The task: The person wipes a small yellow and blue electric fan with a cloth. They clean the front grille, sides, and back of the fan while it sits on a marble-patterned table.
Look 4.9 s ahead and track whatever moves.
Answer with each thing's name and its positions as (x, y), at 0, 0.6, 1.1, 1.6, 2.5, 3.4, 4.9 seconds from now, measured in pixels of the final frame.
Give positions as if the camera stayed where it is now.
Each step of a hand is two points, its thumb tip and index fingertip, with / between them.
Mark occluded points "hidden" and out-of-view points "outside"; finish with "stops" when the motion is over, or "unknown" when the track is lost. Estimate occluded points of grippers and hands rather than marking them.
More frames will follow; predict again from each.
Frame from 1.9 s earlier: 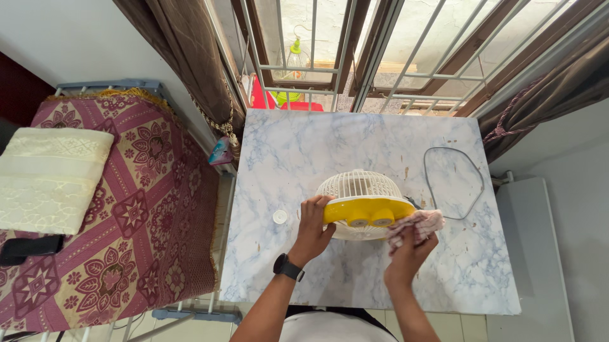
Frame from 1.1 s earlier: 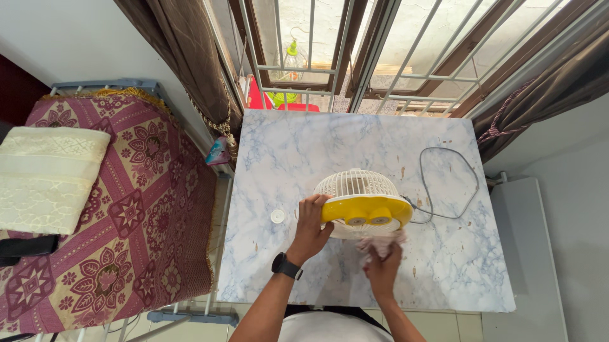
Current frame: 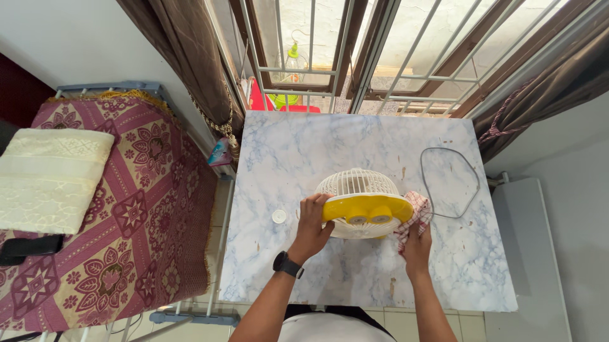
pink and white checked cloth: (415, 215) (414, 219) (416, 218) (412, 207) (404, 201) (401, 194) (401, 195)
right hand: (416, 218)/(411, 212) (412, 222)/(407, 222) (410, 221)/(406, 219) (403, 220)/(417, 208) (396, 219)/(408, 204) (396, 206)/(399, 195) (398, 209)/(400, 199)

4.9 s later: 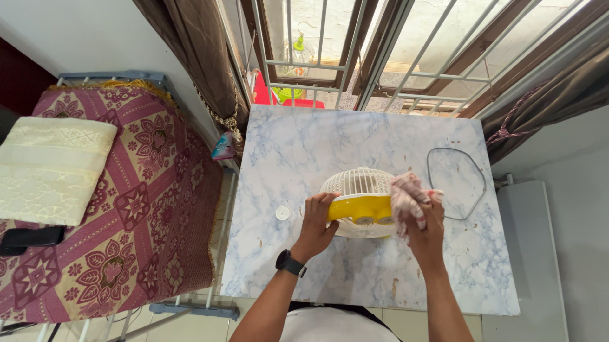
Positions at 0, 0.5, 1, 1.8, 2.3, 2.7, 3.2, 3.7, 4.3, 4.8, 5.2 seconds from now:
pink and white checked cloth: (409, 199) (400, 203) (398, 203) (422, 210) (421, 208) (419, 207) (390, 202) (390, 202) (396, 202) (417, 219) (392, 240)
right hand: (406, 212)/(408, 202) (394, 221)/(399, 206) (391, 223)/(400, 206) (417, 216)/(421, 207) (414, 215)/(419, 213) (413, 212)/(420, 209) (375, 224)/(389, 205) (382, 227)/(393, 203) (386, 226)/(396, 203) (410, 228)/(415, 219) (384, 243)/(392, 235)

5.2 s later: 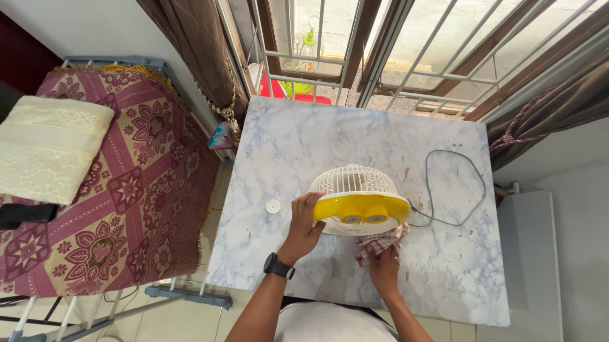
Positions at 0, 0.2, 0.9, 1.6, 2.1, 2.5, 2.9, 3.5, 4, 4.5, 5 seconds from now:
pink and white checked cloth: (381, 244) (383, 246) (412, 210) (408, 207) (374, 171) (374, 212) (363, 174) (367, 231) (373, 167) (353, 246) (340, 241)
left hand: (321, 225)/(323, 192) (323, 225)/(322, 192) (321, 227)/(304, 203) (321, 214)/(307, 203) (320, 211)/(303, 198) stops
right hand: (372, 247)/(381, 239) (379, 248)/(385, 239) (408, 222)/(404, 218) (400, 211)/(402, 212) (371, 190)/(375, 171) (368, 227)/(372, 209) (363, 187)/(361, 168) (371, 250)/(366, 227) (374, 174)/(378, 157) (355, 268)/(352, 244) (347, 267)/(339, 244)

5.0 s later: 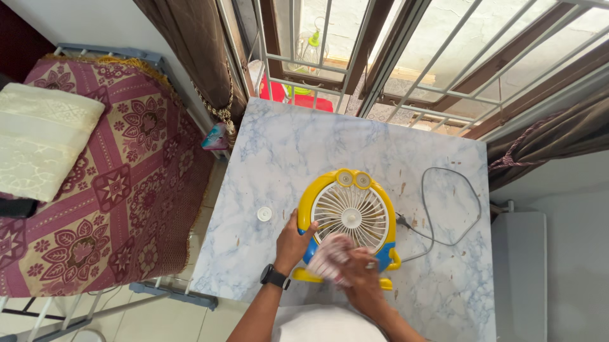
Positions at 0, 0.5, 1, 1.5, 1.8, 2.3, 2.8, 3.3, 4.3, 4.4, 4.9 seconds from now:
pink and white checked cloth: (333, 257) (320, 263) (383, 238) (300, 233) (309, 186) (312, 187) (314, 183) (320, 181) (315, 182) (307, 192) (312, 189)
left hand: (318, 223)/(298, 208) (319, 223)/(298, 209) (327, 247)/(291, 220) (318, 251)/(301, 233) (323, 247)/(295, 233) (323, 246)/(294, 230) (322, 244)/(295, 230) (321, 240)/(300, 236) stops
right hand: (339, 285)/(332, 261) (330, 290)/(312, 271) (384, 253)/(383, 243) (319, 239)/(296, 228) (323, 205)/(309, 182) (317, 205)/(305, 185) (316, 200)/(306, 184) (324, 200)/(308, 183) (312, 198)/(310, 179) (310, 208)/(303, 189) (311, 205)/(307, 184)

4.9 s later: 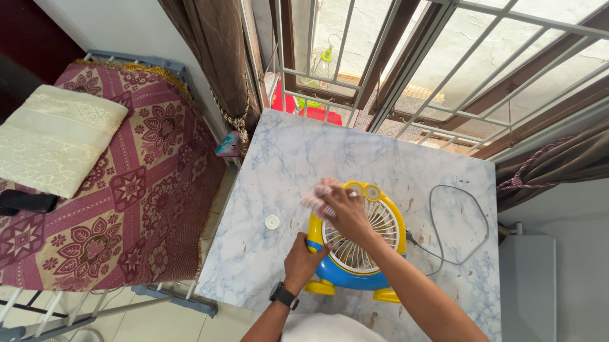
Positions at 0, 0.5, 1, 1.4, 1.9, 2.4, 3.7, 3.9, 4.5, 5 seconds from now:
pink and white checked cloth: (322, 197) (329, 189) (329, 188) (311, 212) (310, 217) (304, 231) (329, 188) (378, 178) (361, 192) (347, 193)
left hand: (329, 246)/(310, 241) (330, 246)/(310, 242) (330, 246)/(310, 240) (327, 247)/(309, 242) (329, 247)/(310, 243) (322, 248)/(314, 250) (328, 246)/(308, 242) (322, 245)/(302, 238) (326, 237)/(309, 227) (324, 236)/(310, 230)
right hand: (320, 213)/(317, 192) (324, 204)/(322, 187) (330, 202)/(328, 184) (316, 226)/(308, 207) (324, 234)/(305, 214) (316, 253)/(301, 232) (332, 205)/(332, 184) (368, 188)/(378, 174) (355, 208)/(362, 192) (349, 211)/(352, 193)

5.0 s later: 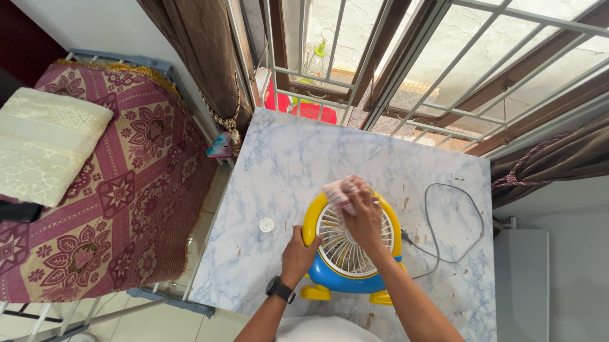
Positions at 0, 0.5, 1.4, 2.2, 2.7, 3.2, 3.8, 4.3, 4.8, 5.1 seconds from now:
pink and white checked cloth: (343, 193) (341, 197) (351, 191) (356, 191) (354, 201) (356, 197) (358, 181) (331, 179) (302, 204) (352, 176)
right hand: (345, 211)/(347, 192) (346, 216)/(346, 196) (350, 209)/(353, 192) (354, 209)/(358, 189) (354, 218)/(356, 200) (360, 213)/(355, 197) (350, 196)/(353, 180) (337, 190)/(334, 173) (307, 216)/(301, 203) (351, 178)/(354, 178)

